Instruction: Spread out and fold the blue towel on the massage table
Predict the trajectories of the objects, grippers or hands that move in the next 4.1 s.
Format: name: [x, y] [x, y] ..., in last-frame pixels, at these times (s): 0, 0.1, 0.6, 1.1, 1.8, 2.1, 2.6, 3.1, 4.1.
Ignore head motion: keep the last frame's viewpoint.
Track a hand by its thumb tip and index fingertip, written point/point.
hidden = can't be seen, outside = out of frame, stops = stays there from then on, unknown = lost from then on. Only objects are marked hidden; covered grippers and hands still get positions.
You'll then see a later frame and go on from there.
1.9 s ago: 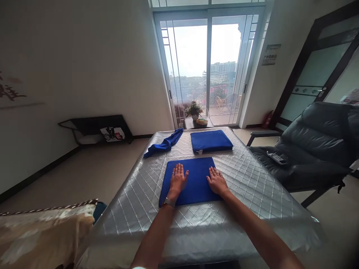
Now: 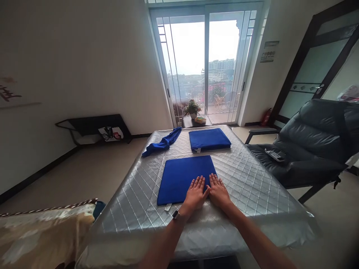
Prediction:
left hand: [209, 189]/[205, 179] [200, 190]/[196, 179] [175, 197]/[168, 185] [195, 195]/[189, 183] [176, 195]/[169, 185] [174, 196]/[165, 186] [177, 198]/[165, 186] [177, 198]/[166, 186] [211, 182]/[207, 173]

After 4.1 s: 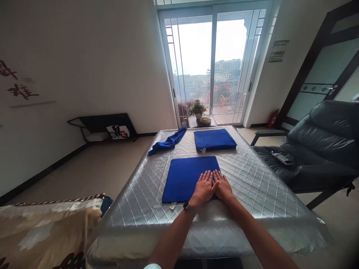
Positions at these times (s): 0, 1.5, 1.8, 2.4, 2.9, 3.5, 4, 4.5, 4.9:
left hand: [216, 183]/[212, 174] [218, 194]/[214, 182] [190, 193]/[185, 182] [179, 196]/[169, 185] [181, 192]/[171, 183] [206, 178]/[201, 171] [180, 178]/[173, 172] [180, 179]/[173, 172] [186, 177]/[178, 171]
right hand: [212, 181]/[213, 173] [214, 192]/[216, 182] [214, 191]/[216, 181] [214, 187]/[216, 177] [211, 177]/[214, 170] [211, 177]/[213, 170] [211, 177]/[214, 170] [209, 169]/[212, 163] [209, 170]/[212, 163]

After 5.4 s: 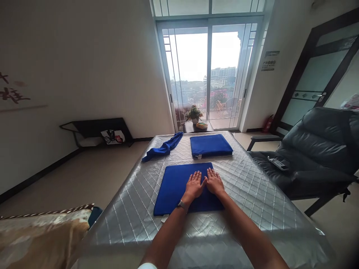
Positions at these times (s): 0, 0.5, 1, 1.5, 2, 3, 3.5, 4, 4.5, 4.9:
left hand: [205, 179]/[201, 172] [175, 177]/[168, 172] [175, 177]/[167, 172] [176, 176]/[170, 171] [211, 172]/[209, 164] [178, 169]/[172, 165] [177, 169]/[172, 165] [176, 169]/[171, 164] [211, 175]/[206, 168] [187, 178]/[181, 172]
right hand: [205, 177]/[208, 169] [205, 176]/[208, 169] [204, 169]/[207, 164] [204, 168]/[206, 163] [205, 171]/[205, 163] [204, 169]/[207, 162] [204, 169]/[204, 161] [204, 174]/[207, 167] stops

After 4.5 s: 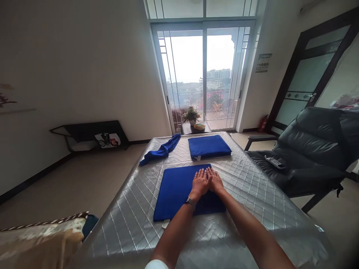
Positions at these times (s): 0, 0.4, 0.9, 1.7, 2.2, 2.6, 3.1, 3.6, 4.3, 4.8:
left hand: [211, 177]/[206, 170] [187, 181]/[181, 175] [176, 184]/[168, 178] [210, 186]/[205, 178] [177, 195]/[172, 185] [173, 199]/[167, 188] [191, 198]/[185, 188] [190, 208]/[185, 195] [174, 212]/[165, 199] [211, 212]/[207, 195]
right hand: [206, 177]/[207, 169] [204, 176]/[207, 169] [206, 176]/[207, 168] [206, 187]/[208, 178] [206, 186]/[208, 177] [207, 190]/[209, 180] [209, 199]/[210, 188] [209, 200]/[211, 188] [211, 207]/[212, 194] [211, 207]/[212, 195]

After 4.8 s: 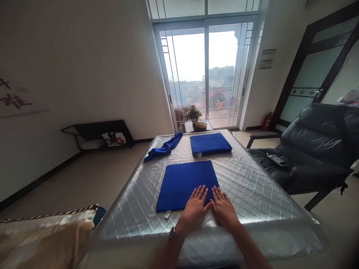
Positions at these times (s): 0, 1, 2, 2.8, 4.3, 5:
left hand: [210, 204]/[207, 190] [181, 204]/[173, 193] [171, 202]/[161, 195] [212, 188]/[207, 179] [174, 191]/[167, 183] [209, 178]/[206, 171]
right hand: [210, 200]/[212, 189] [211, 200]/[213, 189] [207, 189]/[210, 179] [209, 190]/[209, 180] [205, 177]/[208, 169] [206, 177]/[208, 170]

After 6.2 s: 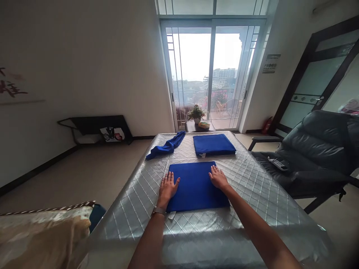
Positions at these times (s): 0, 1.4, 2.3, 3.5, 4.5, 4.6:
left hand: [179, 178]/[172, 172] [208, 170]/[205, 165] [180, 169]/[175, 165] [188, 170]/[183, 165] [179, 170]/[172, 166] [180, 169]/[173, 166]

